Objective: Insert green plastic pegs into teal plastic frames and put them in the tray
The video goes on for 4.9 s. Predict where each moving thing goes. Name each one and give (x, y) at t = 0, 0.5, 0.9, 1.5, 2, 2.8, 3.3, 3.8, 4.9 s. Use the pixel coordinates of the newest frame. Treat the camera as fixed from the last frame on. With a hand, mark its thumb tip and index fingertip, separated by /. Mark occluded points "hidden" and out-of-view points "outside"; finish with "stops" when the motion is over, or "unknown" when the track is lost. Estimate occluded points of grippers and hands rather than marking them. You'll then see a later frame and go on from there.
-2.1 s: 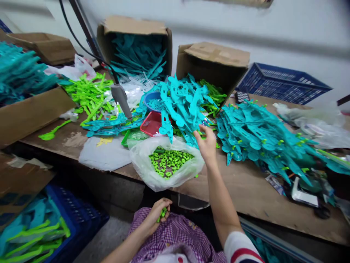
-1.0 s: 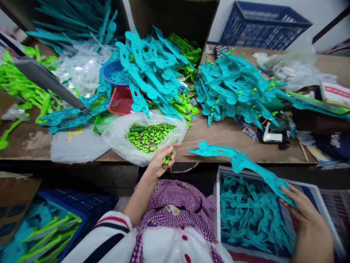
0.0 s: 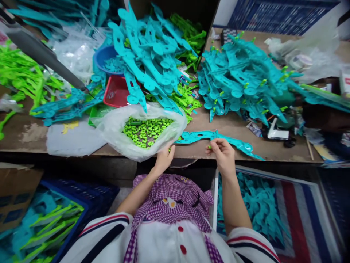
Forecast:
handful of green pegs: (169, 150) hidden hidden hidden hidden (169, 154) (189, 156) (199, 150) hidden
left hand: (176, 145)/(177, 141) (182, 150)/(180, 148) (183, 151)/(180, 149) (182, 151)/(181, 149) (181, 150)/(180, 150) (175, 147)/(177, 142) (193, 144)/(195, 135) (211, 153)/(210, 155) (209, 141)/(209, 139)
right hand: (210, 138)/(210, 139) (200, 139)/(197, 141) (194, 138)/(194, 140) (193, 143)/(190, 142) (191, 147)/(189, 146) (179, 145)/(175, 136) unknown

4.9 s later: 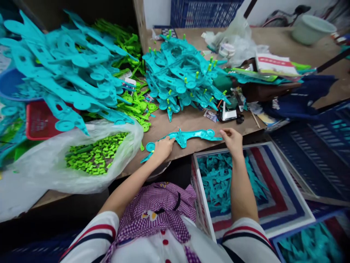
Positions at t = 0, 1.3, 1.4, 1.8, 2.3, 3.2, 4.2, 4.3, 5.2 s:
teal plastic frame: hidden hidden hidden hidden hidden hidden (110, 22) (136, 43) (181, 134)
handful of green pegs: hidden hidden hidden hidden (151, 169) (135, 190) (121, 202) (121, 194) (149, 180)
left hand: (173, 142)/(174, 140) (173, 140)/(173, 140) (173, 140)/(173, 140) (173, 140)/(173, 140) (162, 159)/(166, 159) (139, 175)/(146, 176) (124, 188)/(134, 187) (123, 181)/(132, 179) (150, 175)/(155, 164)
right hand: (217, 130)/(217, 129) (214, 135)/(212, 136) (214, 136)/(213, 137) (213, 137)/(213, 136) (191, 141)/(189, 131) unknown

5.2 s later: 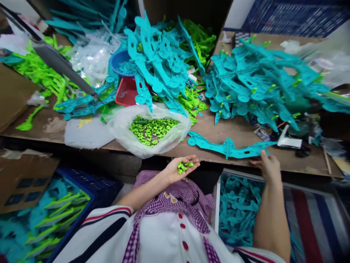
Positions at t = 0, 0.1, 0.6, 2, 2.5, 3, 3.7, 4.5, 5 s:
teal plastic frame: (227, 141) (227, 148) (227, 148) (229, 149) (229, 149) (231, 150) (230, 150) (222, 151) (222, 151)
handful of green pegs: (184, 167) (181, 166) (174, 165) hidden hidden (180, 145) hidden hidden hidden
left hand: (187, 164)/(193, 157) (185, 161)/(190, 154) (179, 160)/(185, 153) (192, 146)/(195, 138) (191, 147)/(194, 138) (189, 141)/(189, 143) (227, 158)/(227, 150) (219, 159)/(216, 153) (218, 160)/(216, 154)

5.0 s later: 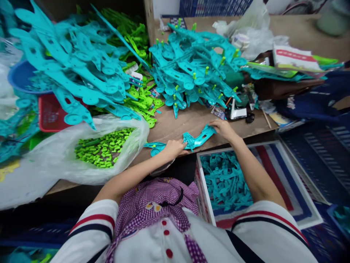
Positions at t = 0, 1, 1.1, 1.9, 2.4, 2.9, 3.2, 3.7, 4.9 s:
teal plastic frame: (189, 141) (194, 44) (187, 40) hidden hidden hidden hidden hidden hidden
teal plastic frame: hidden hidden hidden (88, 31) outside (210, 145) (198, 142) (191, 144) (189, 142)
handful of green pegs: hidden (116, 161) (116, 172) (96, 202) (107, 162) (141, 185) (155, 168) (158, 159) hidden
left hand: (187, 152)/(185, 146) (117, 145)/(115, 147) (116, 157)/(115, 155) (100, 185)/(109, 181) (109, 153)/(112, 147) (146, 176)/(148, 170) (156, 162)/(162, 155) (159, 148)/(164, 140) (160, 152)/(163, 150)
right hand: (212, 127)/(206, 126) (220, 74)/(228, 50) (199, 42)/(199, 33) (92, 38)/(94, 41) (115, 75)/(116, 72) (246, 154)/(244, 150) (234, 138)/(233, 133) (159, 156)/(155, 152) (156, 142)/(156, 142)

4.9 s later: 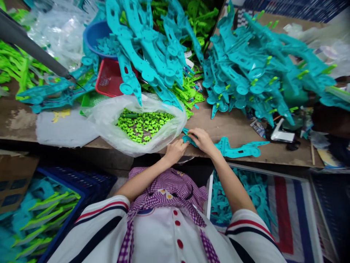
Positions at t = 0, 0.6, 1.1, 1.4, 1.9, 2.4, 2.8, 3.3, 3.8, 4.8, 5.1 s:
teal plastic frame: (223, 147) (222, 146) (224, 150) (227, 149) (227, 149) (226, 149) (227, 147) (225, 147) (226, 149) outside (285, 50)
handful of green pegs: hidden hidden hidden (179, 143) (201, 144) hidden hidden hidden hidden (166, 172) (142, 163)
left hand: (188, 146)/(191, 144) (188, 146)/(191, 145) (187, 146)/(190, 146) (185, 142)/(185, 132) (212, 146)/(214, 138) (216, 152)/(217, 142) (217, 151)/(217, 142) (217, 151)/(217, 142) (217, 152)/(213, 145) (174, 166)/(178, 161) (148, 152)/(150, 149)
right hand: (190, 135)/(187, 134) (189, 136)/(187, 135) (187, 137)/(188, 128) (190, 130)/(187, 127) (224, 139)/(225, 137) (267, 150)/(267, 150) (264, 151)/(261, 147) (254, 147)/(249, 145) (255, 160)/(264, 152) outside (285, 63)/(325, 58)

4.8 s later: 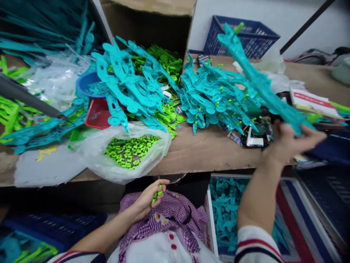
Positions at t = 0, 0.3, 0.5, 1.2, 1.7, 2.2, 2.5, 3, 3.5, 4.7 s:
teal plastic frame: (262, 84) (230, 84) (225, 84) hidden hidden hidden hidden hidden hidden hidden
teal plastic frame: hidden hidden hidden (150, 88) (154, 87) (212, 164) (198, 145) stops
handful of green pegs: (157, 194) (130, 189) (122, 159) (130, 172) (135, 182) (166, 179) (161, 176) (163, 174) hidden hidden
left hand: (164, 187)/(168, 181) (136, 176)/(138, 173) (124, 149)/(125, 148) (133, 167)/(135, 162) (140, 172)/(140, 168) (170, 169)/(172, 166) (164, 168)/(167, 162) (166, 163)/(168, 157) (178, 166)/(178, 161) (176, 167)/(176, 165)
right hand: (282, 125)/(295, 120) (233, 91)/(257, 86) (228, 102)/(250, 100) (147, 90)/(153, 82) (164, 129)/(169, 121) (186, 191)/(197, 189) (183, 162)/(184, 158) (167, 171)/(167, 169) (182, 152)/(181, 150) (178, 161)/(176, 161)

